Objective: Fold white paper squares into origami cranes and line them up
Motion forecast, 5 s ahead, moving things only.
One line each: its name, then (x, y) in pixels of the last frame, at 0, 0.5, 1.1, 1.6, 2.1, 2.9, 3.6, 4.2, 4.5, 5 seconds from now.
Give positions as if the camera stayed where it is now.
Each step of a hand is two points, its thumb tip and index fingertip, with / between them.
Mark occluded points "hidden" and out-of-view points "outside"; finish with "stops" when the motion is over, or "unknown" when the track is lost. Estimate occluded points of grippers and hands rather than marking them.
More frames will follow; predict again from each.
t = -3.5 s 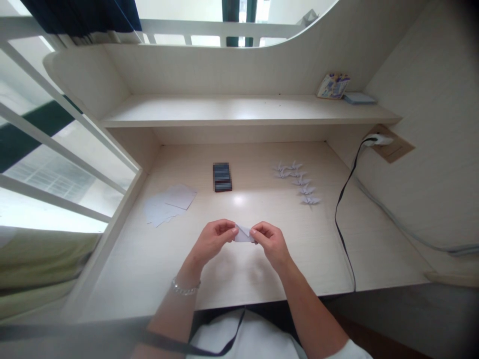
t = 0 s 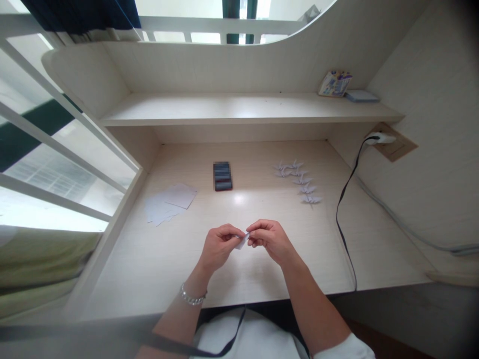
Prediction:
left hand: (242, 238)/(245, 238) (244, 238)/(246, 238) (244, 239)/(246, 238) (238, 234)/(243, 229) (239, 234)/(241, 227) (240, 237)/(242, 233) (240, 233)/(240, 231) (245, 233)/(243, 230) (244, 233)/(243, 231) (236, 232)/(241, 227)

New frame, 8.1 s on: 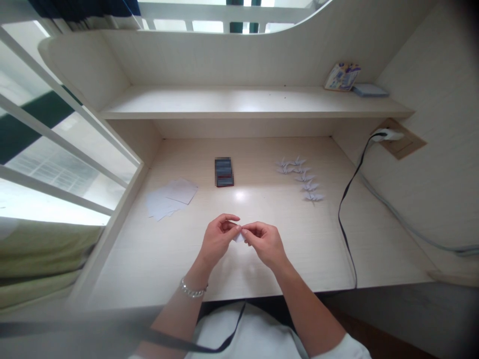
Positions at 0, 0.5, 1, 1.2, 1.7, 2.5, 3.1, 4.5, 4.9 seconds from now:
folded white origami paper: (239, 235) (239, 234) (239, 234) (239, 232) (240, 230) (238, 233) (238, 230) (234, 230) (227, 225)
left hand: (241, 228)/(239, 221) (241, 228)/(238, 220) (241, 227)/(237, 219) (239, 225)/(235, 218) (239, 226)/(237, 218) (240, 229)/(238, 222) (238, 226)/(239, 228) (241, 230)/(242, 232) (231, 223)/(231, 224)
right hand: (243, 230)/(241, 232) (244, 230)/(242, 229) (244, 229)/(243, 228) (246, 228)/(244, 233) (252, 222)/(248, 230) (245, 230)/(244, 236) (247, 228)/(244, 233) (246, 232)/(244, 237) (259, 233)/(257, 237)

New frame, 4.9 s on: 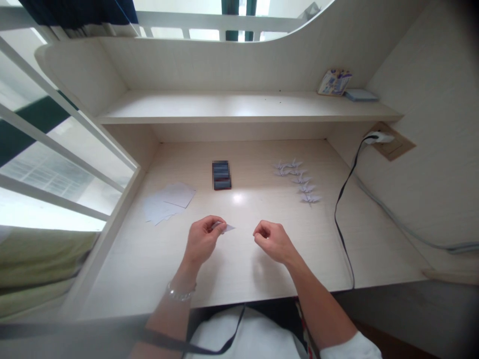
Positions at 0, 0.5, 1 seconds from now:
folded white origami paper: (226, 227) (230, 230) (238, 230)
right hand: (258, 235)/(256, 239) (252, 235)/(249, 238) (245, 226)/(242, 229)

